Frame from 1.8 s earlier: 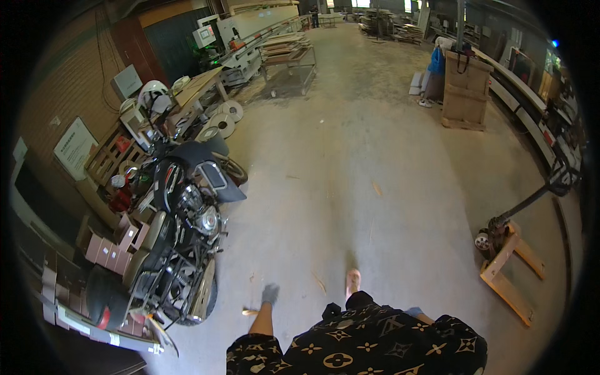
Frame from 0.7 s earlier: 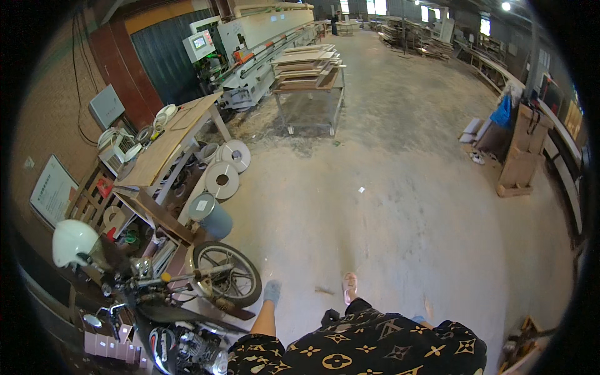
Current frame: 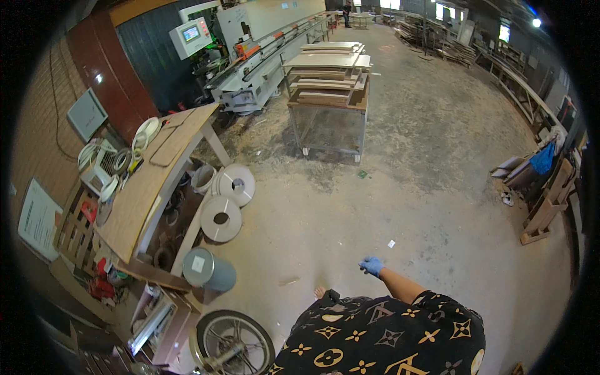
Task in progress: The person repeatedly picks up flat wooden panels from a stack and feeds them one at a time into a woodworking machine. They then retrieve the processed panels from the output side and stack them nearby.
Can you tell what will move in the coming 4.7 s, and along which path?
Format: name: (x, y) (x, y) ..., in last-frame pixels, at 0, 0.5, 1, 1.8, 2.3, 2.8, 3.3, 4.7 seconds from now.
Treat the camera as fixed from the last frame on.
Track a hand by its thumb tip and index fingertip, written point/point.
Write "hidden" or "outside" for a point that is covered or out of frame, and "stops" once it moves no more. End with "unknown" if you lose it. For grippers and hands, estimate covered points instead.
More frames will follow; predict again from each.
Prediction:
narrow plain wooden panel: hidden hidden (303, 48) (332, 60) (286, 52) (238, 65) (235, 67) hidden
left hand: (293, 334)/(292, 336) (259, 200)/(261, 202) (255, 192)/(257, 196) (253, 97)/(254, 98) (267, 68)/(265, 63) (237, 87)/(233, 82) (230, 86)/(227, 85) (261, 75)/(264, 76)
right hand: (358, 264)/(360, 266) (358, 189)/(355, 192) (292, 82)/(290, 84) (316, 53)/(317, 57) (279, 61)/(283, 63) (238, 83)/(238, 84) (259, 76)/(259, 78) (273, 72)/(272, 66)

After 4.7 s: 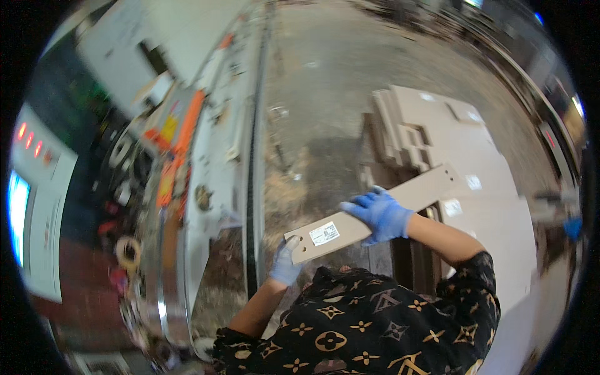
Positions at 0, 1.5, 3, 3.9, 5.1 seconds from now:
narrow labeled panel with end holes: (371, 215) (182, 244) hidden hidden hidden
wide labeled wooden panel: hidden (474, 214) (435, 244) (200, 271) (142, 262)
left hand: (295, 239)/(300, 230) (191, 274)/(179, 273) (232, 228)/(233, 219) (191, 315)/(193, 306) (178, 296)/(162, 293)
right hand: (366, 242)/(342, 205) (415, 198)/(423, 178) (395, 270)/(398, 266) (271, 278)/(272, 264) (242, 235)/(238, 222)

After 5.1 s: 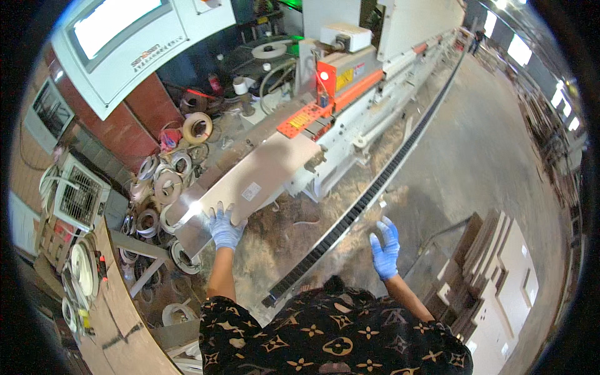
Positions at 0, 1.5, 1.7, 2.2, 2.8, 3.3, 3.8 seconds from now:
wide labeled wooden panel: (260, 175) (299, 95) (299, 95) hidden hidden hidden hidden
long labeled panel with drilled holes: hidden hidden hidden hidden (507, 327) (499, 305) (359, 196)
left hand: (244, 222)/(231, 206) (192, 77)/(176, 62) (146, 33)/(132, 19) (228, 59)/(221, 32) (471, 296)/(471, 286) (469, 274)/(467, 272) (290, 238)/(276, 206)
right hand: (372, 237)/(379, 225) (384, 215)/(387, 205) (384, 214)/(388, 203) (422, 237)/(429, 227) (475, 342)/(488, 337) (499, 338)/(503, 338) (359, 196)/(356, 199)

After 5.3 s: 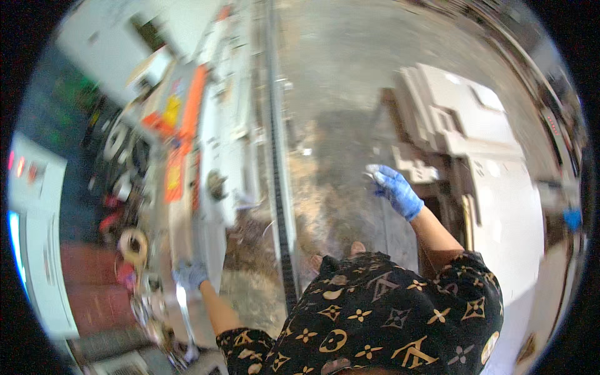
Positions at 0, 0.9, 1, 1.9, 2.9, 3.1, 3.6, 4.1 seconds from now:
short labeled wooden panel: (486, 129) (491, 125) (495, 124) (213, 242) (179, 212) (180, 205) (179, 188) hidden
long narrow wooden strip: hidden (491, 146) (491, 146) (491, 146) (491, 146) (491, 146) (491, 146) (469, 148)
left hand: (192, 258)/(181, 261) (350, 190)/(337, 172) (350, 191)/(337, 172) (211, 275)/(219, 266) (196, 242)/(181, 242) (196, 235)/(180, 237) (196, 195)/(181, 192) (331, 207)/(330, 186)
right hand: (376, 176)/(367, 169) (459, 116)/(460, 109) (466, 112)/(465, 105) (336, 173)/(323, 161) (368, 191)/(359, 187) (389, 187)/(379, 184) (460, 169)/(468, 147) (421, 175)/(413, 131)

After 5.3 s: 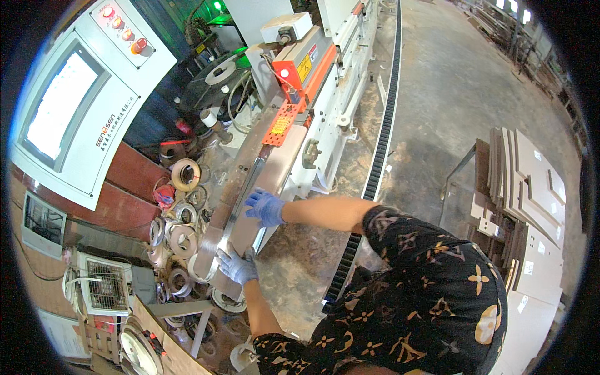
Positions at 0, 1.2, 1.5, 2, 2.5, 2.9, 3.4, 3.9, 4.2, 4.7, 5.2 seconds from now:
long narrow wooden strip: (260, 202) (273, 159) (293, 148) hidden hidden hidden hidden hidden hidden hidden hidden
short labeled wooden panel: (543, 217) (543, 217) (548, 197) (538, 198) (425, 192) (288, 197) (270, 186) (280, 165) (285, 156) (300, 134) hidden
left hand: (249, 249)/(227, 243) (255, 193)/(238, 190) (312, 197)/(294, 184) (426, 217)/(419, 203) (382, 228)/(379, 220) (266, 228)/(264, 227) (270, 220)/(256, 214) (280, 197)/(264, 193) (280, 190)/(266, 189) (295, 166)/(280, 156) (361, 183)/(346, 171)
right hand: (263, 230)/(246, 216) (501, 207)/(508, 194) (525, 204)/(533, 178) (515, 211)/(512, 178) (470, 233)/(462, 205) (436, 237)/(426, 213) (413, 246)/(408, 224) (423, 239)/(423, 218) (476, 216)/(480, 193) (549, 190)/(556, 183) (549, 175)/(555, 182)

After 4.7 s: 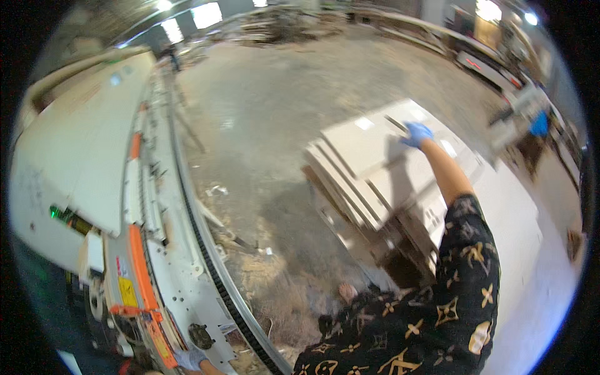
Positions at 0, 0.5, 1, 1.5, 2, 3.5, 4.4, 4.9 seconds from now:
small labeled wooden panel: (408, 120) (410, 122) (279, 204) (213, 374) (192, 372) hidden hidden hidden
wide wooden panel with corner label: hidden hidden hidden hidden hidden (466, 210) (408, 241) (226, 365)
left hand: (190, 347)/(175, 350) (230, 334)/(213, 336) (297, 280)/(265, 265) outside outside (269, 337)/(262, 329) (360, 275)/(362, 263) outside
right hand: (402, 141)/(404, 123) (392, 120)/(405, 115) (309, 222)/(297, 203) outside (289, 351)/(282, 344) (443, 263)/(429, 219) (397, 273)/(393, 243) (306, 335)/(284, 324)

